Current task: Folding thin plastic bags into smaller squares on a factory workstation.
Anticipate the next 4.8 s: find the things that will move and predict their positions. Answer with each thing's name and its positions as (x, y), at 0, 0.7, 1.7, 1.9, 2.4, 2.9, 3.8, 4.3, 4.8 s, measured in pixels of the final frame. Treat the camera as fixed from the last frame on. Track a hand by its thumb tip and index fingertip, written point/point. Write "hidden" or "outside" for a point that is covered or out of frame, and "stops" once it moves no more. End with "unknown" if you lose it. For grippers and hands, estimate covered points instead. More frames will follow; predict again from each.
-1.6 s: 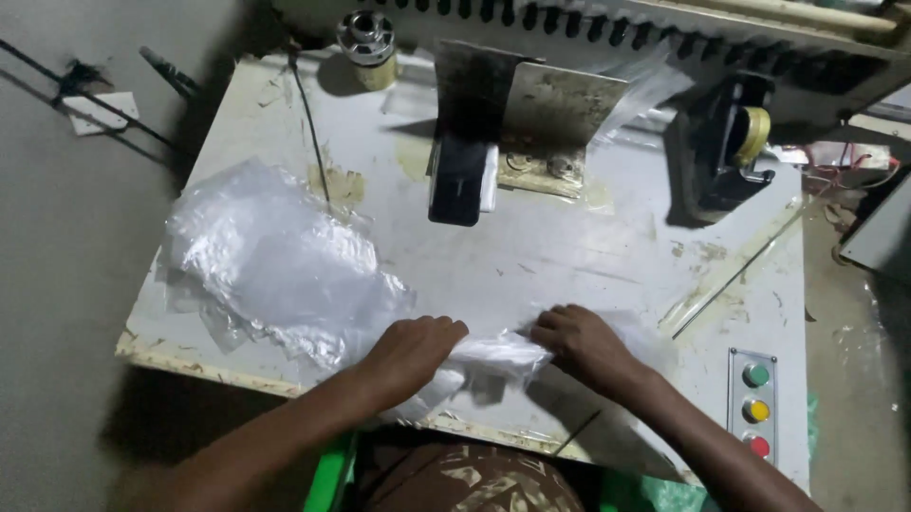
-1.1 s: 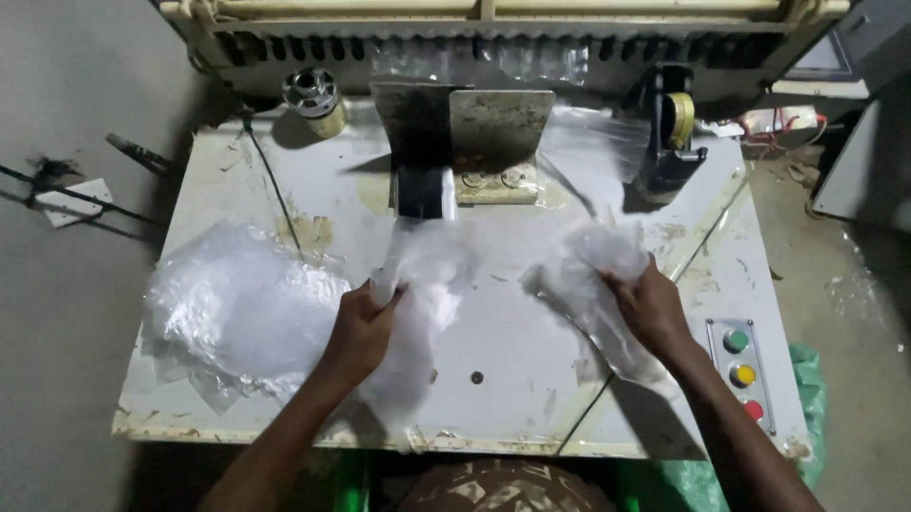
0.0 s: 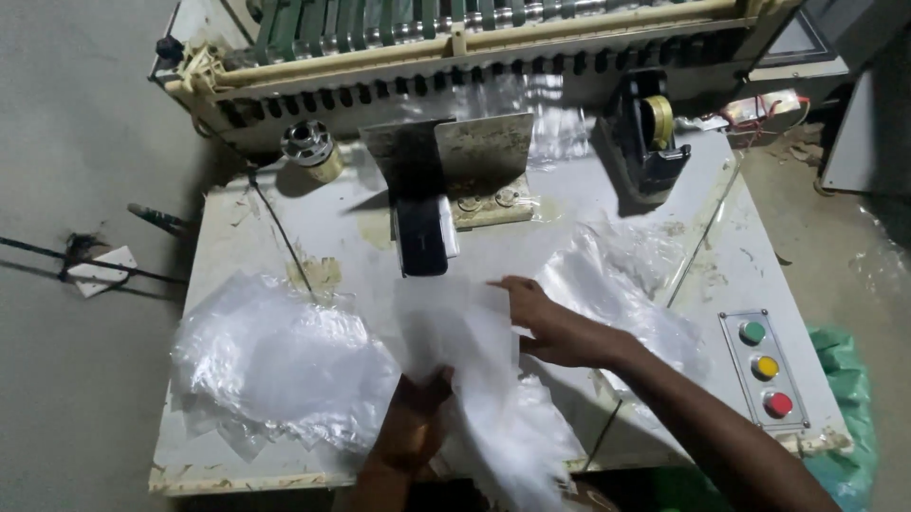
stack of clear plastic bags: (477, 373) (501, 345) (518, 495) (508, 497) (523, 372) (568, 355) (482, 388) (493, 325) (507, 381)
left hand: (448, 392)/(461, 371) (498, 312)/(490, 308) (482, 490)/(508, 484) outside/(464, 454) (493, 378)/(492, 354) (356, 384)/(338, 385) (449, 396)/(439, 346) (510, 388)/(516, 371) (504, 395)/(482, 342)
right hand: (500, 351)/(468, 323) (493, 349)/(503, 343) (537, 507)/(499, 479) (542, 468)/(498, 478) (529, 381)/(528, 363) (575, 397)/(572, 375) (511, 390)/(486, 380) (539, 355)/(529, 364) (535, 355)/(522, 369)

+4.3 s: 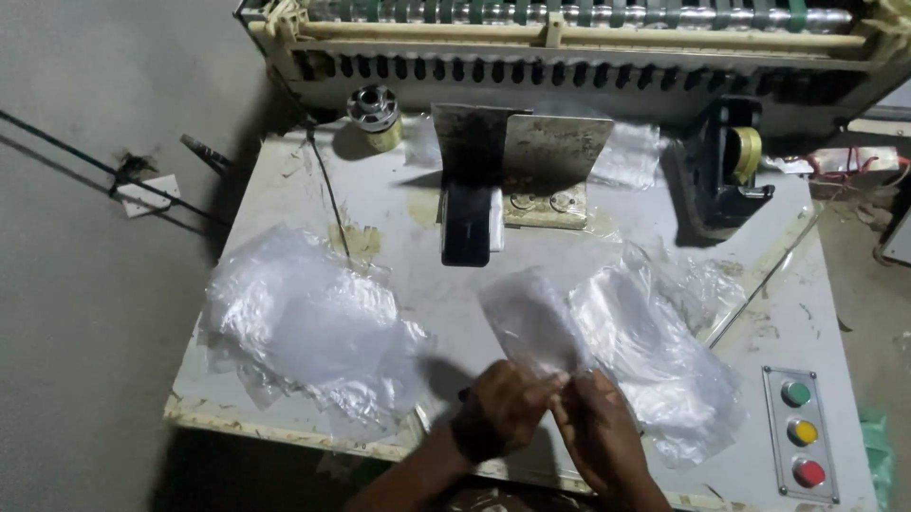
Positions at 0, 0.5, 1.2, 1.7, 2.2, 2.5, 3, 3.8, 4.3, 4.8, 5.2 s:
stack of clear plastic bags: (538, 327) (536, 385) (534, 381) (530, 443) (541, 363) (531, 298) (547, 355) (587, 386) (571, 363) stops
stack of clear plastic bags: (655, 358) (655, 358) (655, 358) (655, 358) (655, 358) (655, 358) (655, 358) (642, 333) (659, 369) (614, 488) (527, 468)
left hand: (549, 395)/(561, 381) (533, 399)/(521, 342) (510, 384)/(514, 344) (530, 408)/(529, 394) (530, 387)/(547, 331) (509, 337)/(530, 307) (526, 382)/(550, 362) (579, 369)/(568, 311) (605, 375)/(604, 362) (557, 418)/(574, 407) (474, 507)/outside
right hand: (579, 367)/(566, 373) (570, 366)/(552, 376) (540, 398)/(561, 346) (547, 414)/(539, 382) (546, 375)/(543, 376) (760, 164)/(791, 137) (756, 193)/(742, 212) (632, 342)/(675, 279) (665, 361)/(661, 347) (642, 478)/(613, 432) (603, 474)/(600, 420)

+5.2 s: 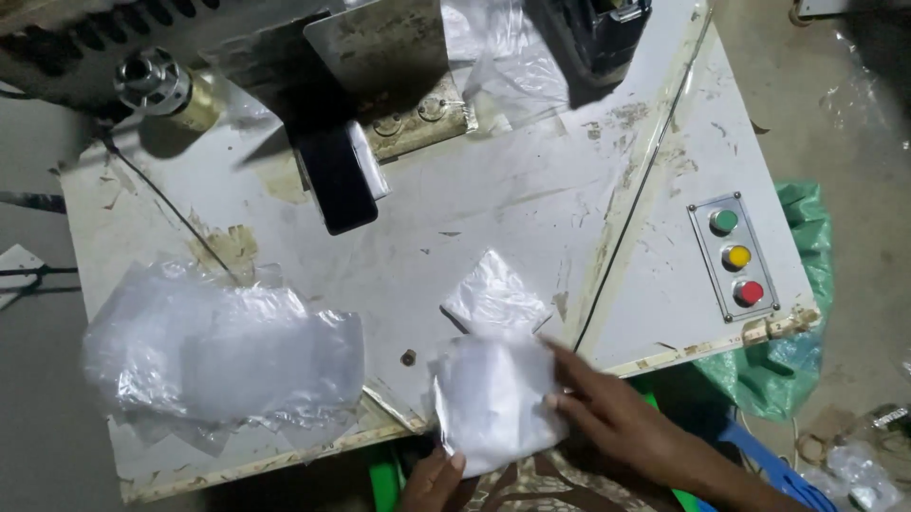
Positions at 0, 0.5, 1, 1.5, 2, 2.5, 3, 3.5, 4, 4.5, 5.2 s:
stack of clear plastic bags: (495, 401) (486, 437) (438, 361) (470, 316) (437, 420) (447, 334) (429, 330) (466, 319) (466, 310) (483, 366) (497, 392)
left hand: (459, 455)/(475, 451) (480, 440)/(472, 403) (408, 363)/(403, 328) (327, 376)/(312, 386) (441, 372)/(450, 364) (423, 358)/(421, 339) (513, 368)/(530, 355) (477, 338)/(439, 285) (454, 324)/(438, 278) (483, 340)/(473, 318) (483, 355)/(476, 348)
right hand: (552, 397)/(541, 337) (504, 389)/(464, 413) (468, 369)/(475, 359) (493, 311)/(479, 294) (455, 419)/(438, 395) (477, 316)/(456, 295) (487, 322)/(494, 335) (530, 267)/(525, 240) (477, 327)/(476, 269) (501, 330)/(482, 301) (494, 355)/(495, 356)

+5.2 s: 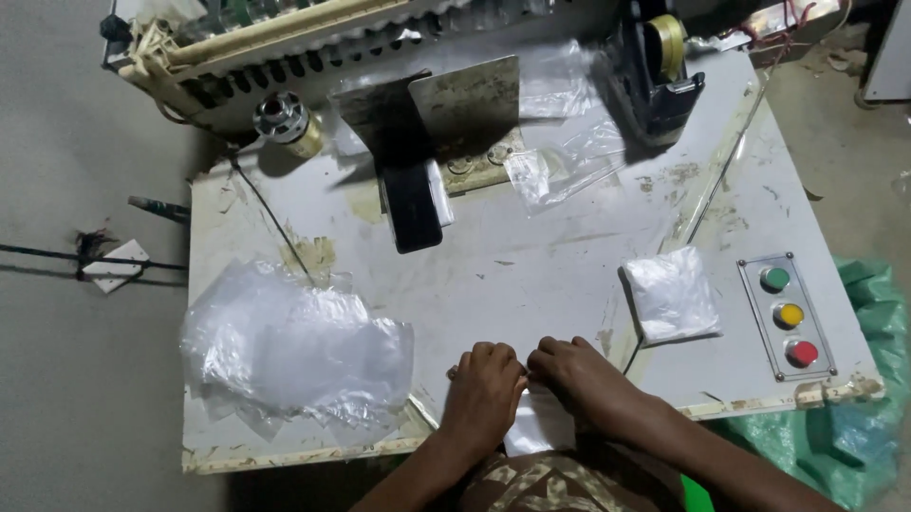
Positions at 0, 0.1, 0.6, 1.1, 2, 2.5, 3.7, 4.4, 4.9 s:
stack of clear plastic bags: (672, 296) (672, 296) (672, 296) (672, 296) (672, 296) (647, 306) hidden hidden hidden
stack of clear plastic bags: (538, 415) (537, 419) (476, 290) (508, 325) (617, 340) (684, 283) hidden hidden hidden
loose crumpled clear plastic bag: (562, 168) (562, 168) (562, 168) (562, 168) (562, 168) (562, 168) (562, 168) (562, 168) (490, 273)
left hand: (526, 380)/(520, 373) (523, 380)/(520, 382) (454, 322)/(463, 282) (503, 361)/(517, 330) (577, 350)/(594, 332) (603, 318)/(594, 290) (667, 384)/(668, 357) (507, 284)/(502, 259) (494, 285)/(493, 257)
right hand: (537, 381)/(538, 383) (536, 377)/(538, 378) (661, 112)/(685, 58) (676, 42)/(665, 61) (598, 344)/(645, 313) (673, 316)/(718, 290) (769, 374)/(801, 363) (718, 181)/(724, 158) (516, 281)/(493, 278)

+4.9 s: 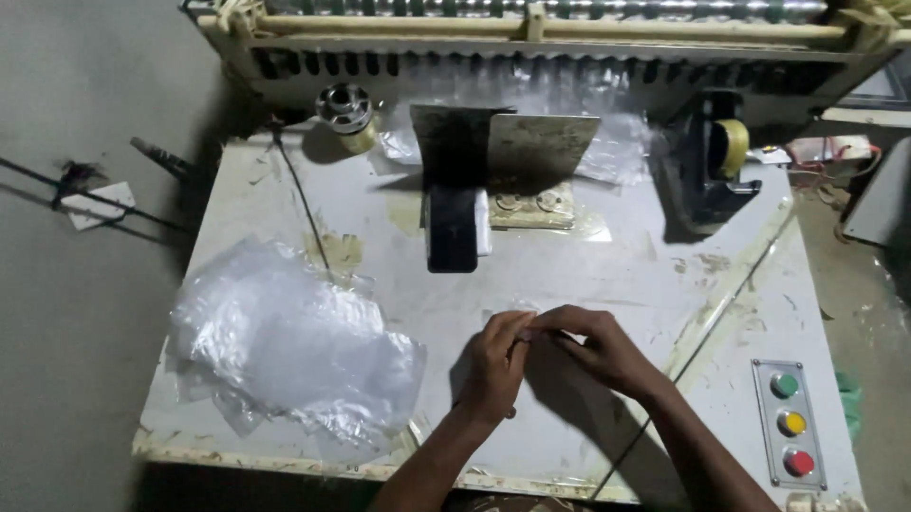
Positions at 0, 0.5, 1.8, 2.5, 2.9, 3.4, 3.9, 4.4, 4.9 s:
stack of clear plastic bags: hidden (612, 137) (606, 132) (690, 189) (728, 382) (467, 447) (469, 434) (499, 405) (533, 334)
stack of clear plastic bags: hidden hidden hidden (612, 151) (632, 228) (625, 362) (640, 437) (653, 350) (736, 370)
loose crumpled clear plastic bag: (512, 319) (554, 324) (490, 358) (470, 336) hidden hidden hidden hidden hidden
left hand: (526, 335)/(533, 308) (527, 341)/(531, 322) (486, 358)/(503, 327) (467, 331)/(484, 312) (687, 318)/(675, 324) (514, 444)/(478, 434) (482, 412)/(483, 409) (483, 397)/(487, 397) (534, 323)/(544, 325)
right hand: (547, 336)/(525, 327) (659, 126)/(628, 153) (665, 124)/(607, 134) (669, 199)/(684, 192) (673, 401)/(674, 403) (586, 422)/(551, 328) (599, 421)/(590, 399) (665, 331)/(671, 319) (763, 344)/(767, 342)

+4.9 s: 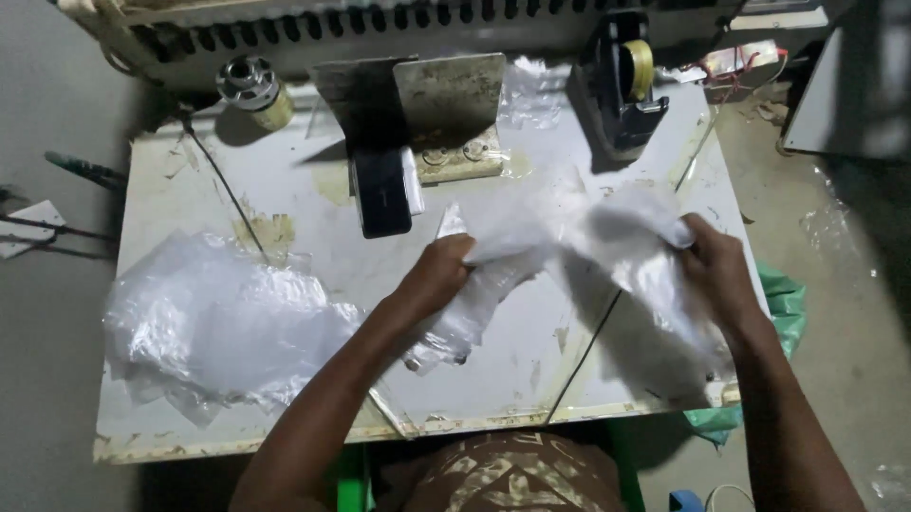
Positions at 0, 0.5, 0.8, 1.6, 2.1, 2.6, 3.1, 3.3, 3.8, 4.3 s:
stack of clear plastic bags: (470, 277) (480, 283) (495, 254) (476, 444) (484, 373) (495, 336) (466, 345) (432, 401) (470, 302) (452, 326)
stack of clear plastic bags: (658, 277) (600, 277) stops
left hand: (467, 266)/(476, 267) (481, 264)/(465, 264) (491, 290)/(477, 290) (430, 458)/(458, 458) (462, 361)/(444, 323) (366, 341)/(355, 292) (344, 356)/(355, 350) (383, 373)/(435, 363) (432, 340)/(449, 313) (507, 380)/(522, 356)
right hand: (678, 249)/(680, 246) (474, 309)/(507, 240) (510, 285)/(516, 270) (508, 455)/(473, 439) (496, 371)/(491, 378) (506, 359)/(496, 324) (470, 348)/(474, 337) (453, 392)/(454, 382) (507, 329)/(470, 286) (501, 330)/(506, 344)

